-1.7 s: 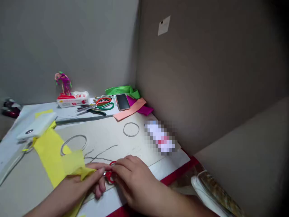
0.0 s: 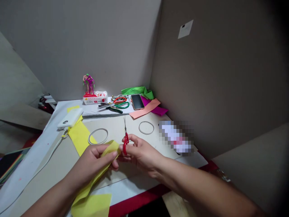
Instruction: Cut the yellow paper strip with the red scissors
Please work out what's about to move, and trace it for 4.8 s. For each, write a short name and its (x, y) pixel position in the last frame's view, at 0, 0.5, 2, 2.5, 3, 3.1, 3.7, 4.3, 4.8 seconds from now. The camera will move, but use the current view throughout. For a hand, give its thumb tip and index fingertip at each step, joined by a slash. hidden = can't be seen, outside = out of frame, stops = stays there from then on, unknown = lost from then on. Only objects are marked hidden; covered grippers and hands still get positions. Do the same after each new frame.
red-handled scissors: (126, 137) (129, 135) (115, 164) (113, 165) (109, 168) stops
yellow paper strip: (97, 175) (107, 173) (68, 178) (64, 181) (66, 185) (68, 184) (72, 187) (75, 184) (69, 180)
left hand: (120, 153)/(117, 166) (122, 157)/(121, 166) (101, 140)/(100, 146) (91, 142)/(99, 150) (90, 151)/(94, 160) (92, 152)/(95, 160) (94, 160)/(98, 167) (92, 162)/(98, 169) (93, 156)/(102, 157)
right hand: (119, 147)/(124, 141) (121, 144)/(129, 135) (113, 174)/(124, 187) (120, 166)/(123, 197) (114, 178)/(116, 197) (110, 181)/(116, 195) (113, 190)/(117, 192) (112, 191)/(119, 193) (109, 189)/(121, 192)

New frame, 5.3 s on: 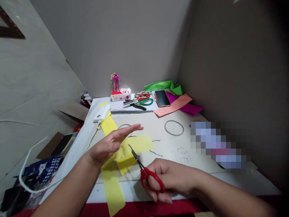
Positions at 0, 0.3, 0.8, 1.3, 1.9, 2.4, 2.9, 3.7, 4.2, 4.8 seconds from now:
yellow paper strip: (110, 168) (107, 170) (105, 171) (105, 171) (106, 170) (108, 171) (107, 170) (107, 172) stops
left hand: (120, 145)/(140, 126) (121, 149)/(137, 143) (119, 165)/(133, 148) (125, 166)/(136, 148) (132, 154)/(126, 152) (134, 161)/(118, 156) (130, 156)/(132, 159) (133, 160)/(131, 162) (133, 163)/(129, 165) (133, 165)/(128, 166)
right hand: (147, 182)/(154, 200) (151, 183)/(156, 201) (155, 187)/(161, 210) (154, 187)/(158, 210) (151, 180)/(153, 200) (148, 181)/(153, 196) (147, 182)/(151, 197) (147, 180)/(152, 196) (147, 179)/(153, 196) (144, 179)/(153, 197)

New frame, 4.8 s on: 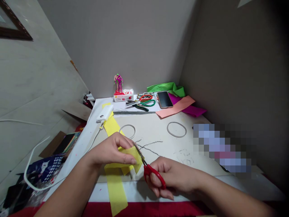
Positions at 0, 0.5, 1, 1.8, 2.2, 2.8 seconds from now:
red-handled scissors: (146, 165) (159, 140) (121, 161) (115, 125) (110, 139) (105, 151)
yellow paper strip: (113, 171) (110, 169) (108, 174) (100, 140) (105, 151) (99, 157)
left hand: (137, 165)/(133, 166) (133, 134)/(131, 138) (124, 127)/(121, 128) (79, 110)/(79, 111) (86, 112)/(90, 112) (100, 117)/(101, 114)
right hand: (148, 179)/(157, 197) (149, 148)/(144, 139) (112, 179)/(111, 159) (108, 127)/(110, 129) (111, 140)/(113, 134) (109, 144)/(113, 143)

